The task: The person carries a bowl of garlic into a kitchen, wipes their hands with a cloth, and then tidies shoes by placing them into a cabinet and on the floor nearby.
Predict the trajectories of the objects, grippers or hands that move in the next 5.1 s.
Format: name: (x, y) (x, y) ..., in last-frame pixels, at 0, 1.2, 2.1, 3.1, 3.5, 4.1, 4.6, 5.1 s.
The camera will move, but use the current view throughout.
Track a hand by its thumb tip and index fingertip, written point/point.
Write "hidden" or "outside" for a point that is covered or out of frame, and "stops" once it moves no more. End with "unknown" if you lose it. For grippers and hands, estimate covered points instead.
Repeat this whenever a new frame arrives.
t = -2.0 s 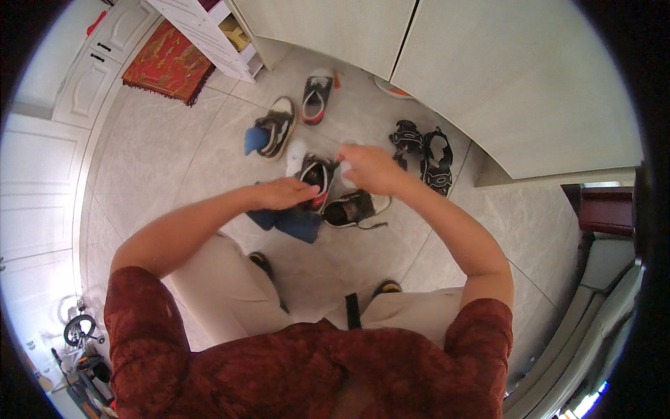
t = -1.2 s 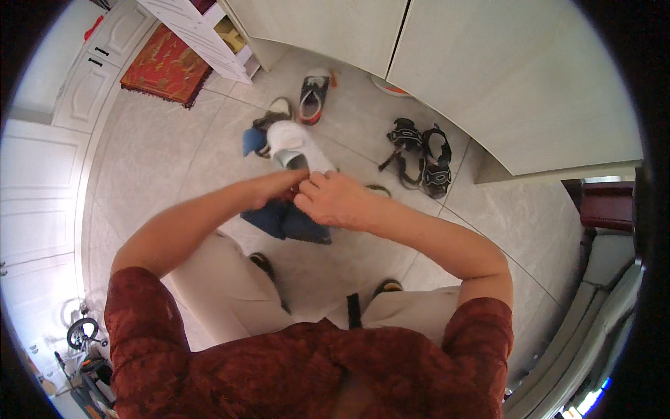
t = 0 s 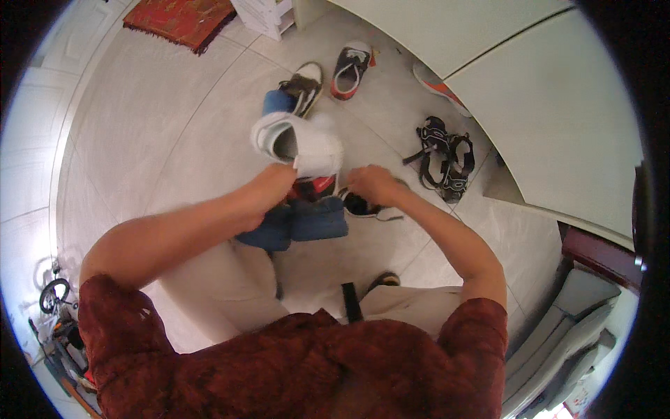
white slip-on shoe: (297, 144) (282, 152) (271, 149) (252, 151) (254, 150) (260, 144) (298, 118) (315, 125)
white slip-on shoe: (329, 142) (329, 142) (324, 143) (313, 109) (322, 116) (338, 130) (420, 304) (399, 310)
black sneaker with red heel: (312, 188) (298, 190) (288, 187) (272, 186) (274, 184) (279, 181) (305, 167) (318, 172)
black sneaker with red heel: (351, 70) (361, 136) (358, 143) (343, 119) (344, 135) (368, 138) (447, 281) (441, 261)
brown and cream sneaker with blue sock: (297, 93) (297, 93) (297, 93) (297, 93) (298, 93) (322, 99) (379, 264) (351, 281)
brown and cream sneaker: (368, 203) (368, 203) (368, 203) (368, 203) (368, 203) (368, 203) (368, 203) (375, 228)
pair of blue slippers: (293, 223) (279, 224) (270, 221) (259, 219) (262, 217) (264, 213) (282, 193) (294, 195)
left hand: (311, 163)/(309, 183) (291, 170)/(291, 190) (276, 171)/(279, 189) (259, 173)/(267, 187) (261, 172)/(269, 186) (269, 167)/(273, 180) (299, 145)/(295, 160) (320, 148)/(307, 161)
right hand: (355, 186)/(355, 184) (351, 178)/(350, 173) (329, 181)/(335, 177) (281, 125)/(282, 124) (287, 125)/(288, 125) (337, 114)/(342, 109) (403, 269)/(408, 254) (375, 294)/(380, 284)

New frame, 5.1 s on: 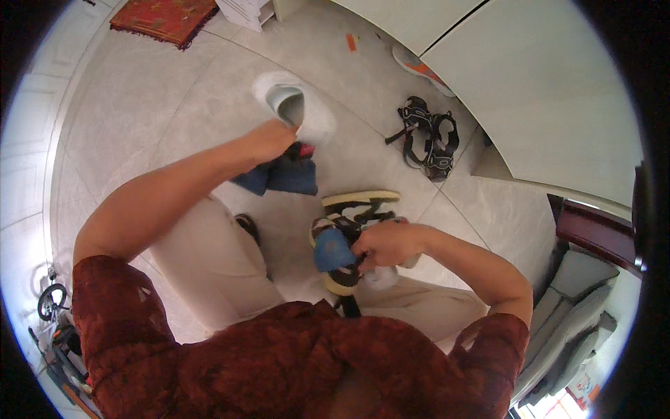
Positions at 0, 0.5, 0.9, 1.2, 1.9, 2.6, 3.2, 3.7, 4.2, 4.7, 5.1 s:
white slip-on shoe: (294, 107) (303, 108) (306, 103) (302, 106) (294, 109) (295, 110) (292, 106) (288, 92) (285, 90) stops
white slip-on shoe: (381, 277) (389, 263) (372, 279) (346, 255) (360, 222) (356, 212) (357, 213) (361, 207) stops
black sneaker with red heel: (299, 152) (306, 153) (308, 149) (304, 151) (299, 154) (299, 153) (300, 148) (300, 131) stops
black sneaker with red heel: (427, 233) (418, 215) (394, 233) (376, 246) (384, 212) (380, 207) (383, 206) (389, 195) (387, 195) (384, 198) (381, 199)
brown and cream sneaker with blue sock: (336, 258) (356, 252) (335, 264) (315, 241) (324, 218) (319, 208) (323, 204) (332, 186) stops
brown and cream sneaker: (360, 207) (357, 192) (357, 179) (357, 179) (357, 179) hidden hidden hidden hidden hidden hidden
pair of blue slippers: (276, 176) (281, 179) (282, 173) (278, 177) (273, 180) (275, 179) (275, 174) (278, 160) (278, 156) (279, 157) (284, 157)
left hand: (299, 128)/(289, 143) (306, 135)/(295, 148) (310, 130)/(298, 140) (306, 133)/(295, 144) (298, 134)/(289, 148) (297, 135)/(288, 147) (297, 129)/(289, 144) (293, 114)/(293, 128) (290, 112)/(290, 126) stops
right hand: (363, 272)/(367, 261) (385, 265)/(390, 254) (360, 270)/(367, 261) (336, 243)/(345, 239) (350, 209)/(351, 198) (339, 190)/(344, 189) (343, 186)/(349, 187) (351, 167)/(357, 171) (341, 160)/(349, 160) (338, 164)/(349, 174) (343, 168)/(350, 173)

